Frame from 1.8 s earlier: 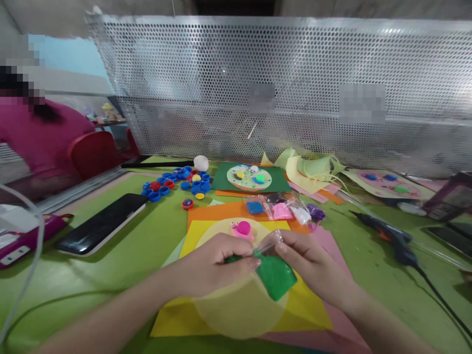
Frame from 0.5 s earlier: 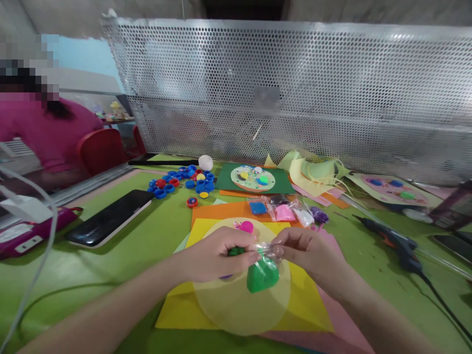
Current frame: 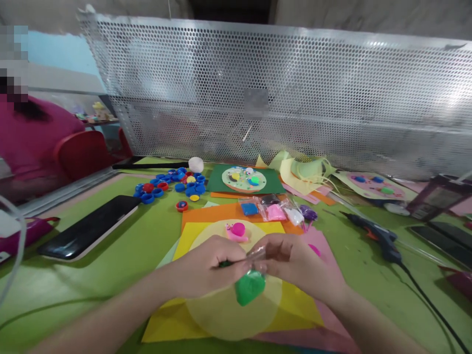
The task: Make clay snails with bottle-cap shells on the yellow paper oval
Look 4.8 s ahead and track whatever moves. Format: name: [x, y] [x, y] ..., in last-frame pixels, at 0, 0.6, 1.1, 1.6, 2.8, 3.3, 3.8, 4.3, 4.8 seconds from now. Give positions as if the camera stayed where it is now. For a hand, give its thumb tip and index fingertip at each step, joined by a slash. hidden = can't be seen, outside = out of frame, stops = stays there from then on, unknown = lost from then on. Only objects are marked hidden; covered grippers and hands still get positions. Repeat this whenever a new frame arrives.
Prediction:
clear bag of green clay: [250, 283] [286, 225] [281, 220] stops
lump of green clay: [225, 264] [231, 237] [230, 232] [246, 254] [259, 256] [252, 256] [259, 259] [256, 275] [254, 283]
left hand: [249, 262]/[223, 271] [244, 250]/[239, 242] [248, 237]/[243, 246] [250, 232]/[252, 255] [276, 299]/[271, 287] [266, 272]/[266, 275] [257, 268]/[243, 276] [275, 312]/[254, 283] [273, 298]/[252, 329]
right hand: [252, 267]/[253, 263] [288, 207]/[287, 214] [303, 201]/[307, 196] [243, 273]/[241, 243] [251, 265]/[252, 243] [260, 265]/[242, 232] [261, 253]/[266, 266] [254, 279]/[265, 256] [258, 282]/[269, 290]

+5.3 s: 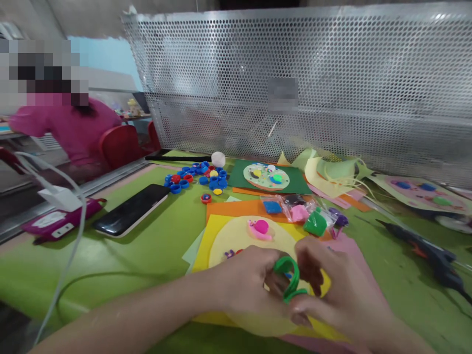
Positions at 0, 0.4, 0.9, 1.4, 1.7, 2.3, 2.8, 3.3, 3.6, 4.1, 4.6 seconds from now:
lump of green clay: [290, 276] [288, 270] [293, 280] [311, 256] [298, 289] [296, 282] [320, 257] [301, 278] [295, 284] [310, 259] [299, 285]
left hand: [305, 326]/[300, 299] [316, 286]/[318, 330] [319, 332]/[316, 317] [316, 294]/[313, 280] [305, 317]/[317, 346] [307, 324]/[294, 308] [326, 309]/[326, 280] [315, 295]/[329, 334] outside/[313, 259] [317, 281]/[329, 303] [313, 317]/[311, 345]
right hand: [285, 294]/[306, 279] [292, 269]/[309, 286] [274, 287]/[307, 284] [319, 238]/[340, 245] [270, 293]/[297, 300] [279, 297]/[308, 272] [335, 232]/[344, 242] [300, 258]/[332, 282] [286, 284]/[318, 266] [326, 234]/[348, 254] [273, 287]/[303, 297]

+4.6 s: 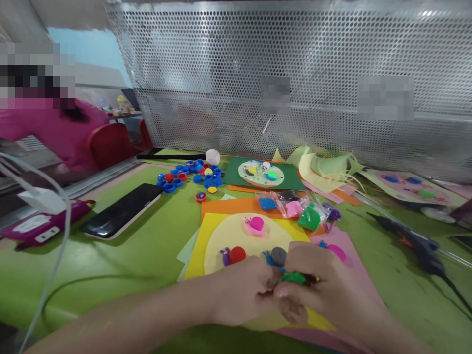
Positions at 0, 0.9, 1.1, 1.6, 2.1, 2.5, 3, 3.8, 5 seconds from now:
lump of green clay: [294, 278] [289, 277] [299, 247] [291, 277] [295, 261] [288, 281] [278, 264] [280, 253] [270, 245]
left hand: [308, 308]/[306, 336] [301, 288]/[313, 319] [306, 297]/[312, 270] [299, 311]/[304, 324] outside/[312, 284] [308, 303]/[307, 322] [289, 244]/[310, 283] [289, 247]/[295, 270] [285, 238]/[282, 255]
right hand: [269, 282]/[299, 290] [286, 253]/[322, 278] [325, 219]/[339, 234] [263, 286]/[299, 288] [315, 238]/[330, 245] [318, 253]/[269, 251] [294, 252]/[285, 258] [285, 258]/[279, 260] [292, 245]/[280, 240]

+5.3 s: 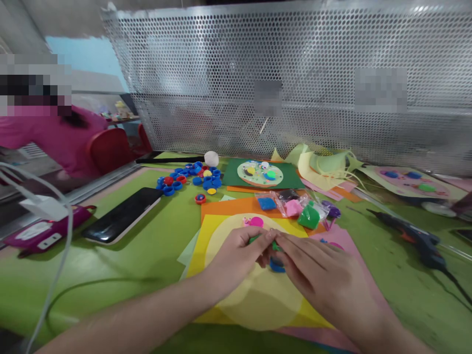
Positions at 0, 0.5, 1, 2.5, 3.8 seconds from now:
lump of green clay: [264, 242] [275, 247] [274, 248] [269, 238] hidden
left hand: [278, 229]/[278, 249] [277, 232]/[287, 256] [281, 233]/[281, 259] [281, 243]/[279, 241] [222, 217]/[280, 208]
right hand: [286, 253]/[278, 243] [293, 247]/[283, 245] [291, 253]/[277, 249] [299, 233]/[293, 234] unknown

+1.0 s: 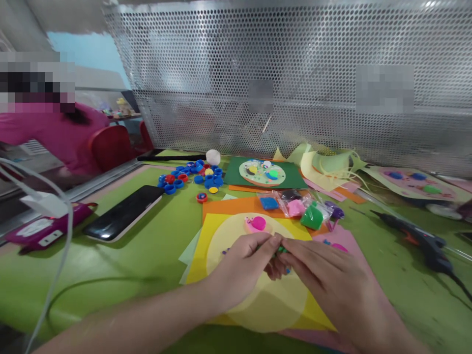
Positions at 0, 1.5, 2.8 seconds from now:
lump of green clay: [279, 249] [273, 239] hidden
left hand: [286, 234]/[286, 261] [286, 244]/[283, 242] [227, 218]/[285, 208]
right hand: [297, 255]/[282, 250] [302, 233]/[296, 235] unknown

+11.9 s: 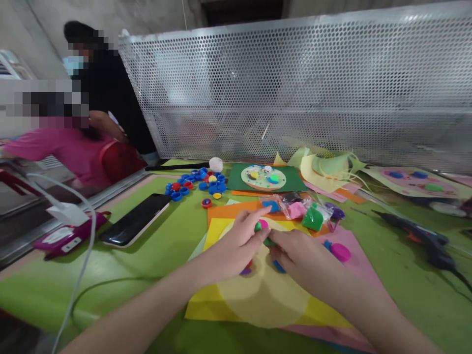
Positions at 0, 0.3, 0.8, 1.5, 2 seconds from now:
left hand: [270, 230]/[272, 208] [270, 225]/[263, 196] [272, 228]/[274, 221] [266, 221]/[265, 223] [256, 205]/[257, 214]
right hand: [281, 248]/[273, 256] [275, 248]/[266, 248] [262, 240]/[264, 251] [255, 241]/[258, 255] [259, 240]/[259, 243]

